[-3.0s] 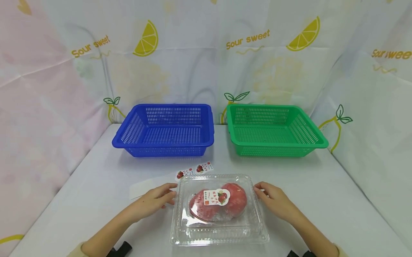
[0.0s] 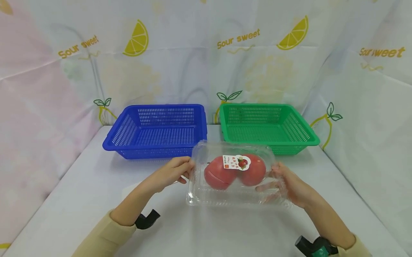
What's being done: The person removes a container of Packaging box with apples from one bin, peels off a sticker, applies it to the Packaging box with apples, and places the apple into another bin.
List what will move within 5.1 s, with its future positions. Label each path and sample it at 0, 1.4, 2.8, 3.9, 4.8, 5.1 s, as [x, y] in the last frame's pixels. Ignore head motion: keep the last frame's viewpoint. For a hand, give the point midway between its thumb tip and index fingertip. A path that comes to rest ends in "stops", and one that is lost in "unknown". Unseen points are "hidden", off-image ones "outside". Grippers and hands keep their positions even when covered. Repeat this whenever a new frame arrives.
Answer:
clear plastic box with two red apples: [236, 173] [251, 150] [263, 140] [267, 133] [262, 124] [263, 122]
left hand: [191, 169] [208, 142] [220, 147] [226, 143] stops
right hand: [268, 170] [282, 146] [292, 138] [297, 130] [291, 122] [290, 120]

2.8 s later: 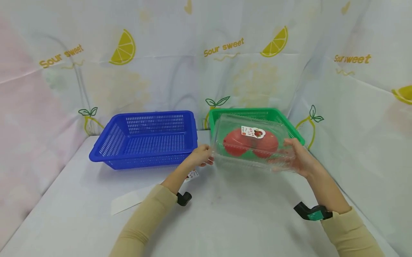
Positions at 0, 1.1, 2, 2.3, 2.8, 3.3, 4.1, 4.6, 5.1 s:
clear plastic box with two red apples: [252, 143] [255, 135] [250, 127] [250, 125] [253, 121] [252, 125] [249, 130] stops
right hand: [278, 140] [282, 132] [276, 125] [275, 122] [276, 119] [272, 120] [268, 124] [268, 124] unknown

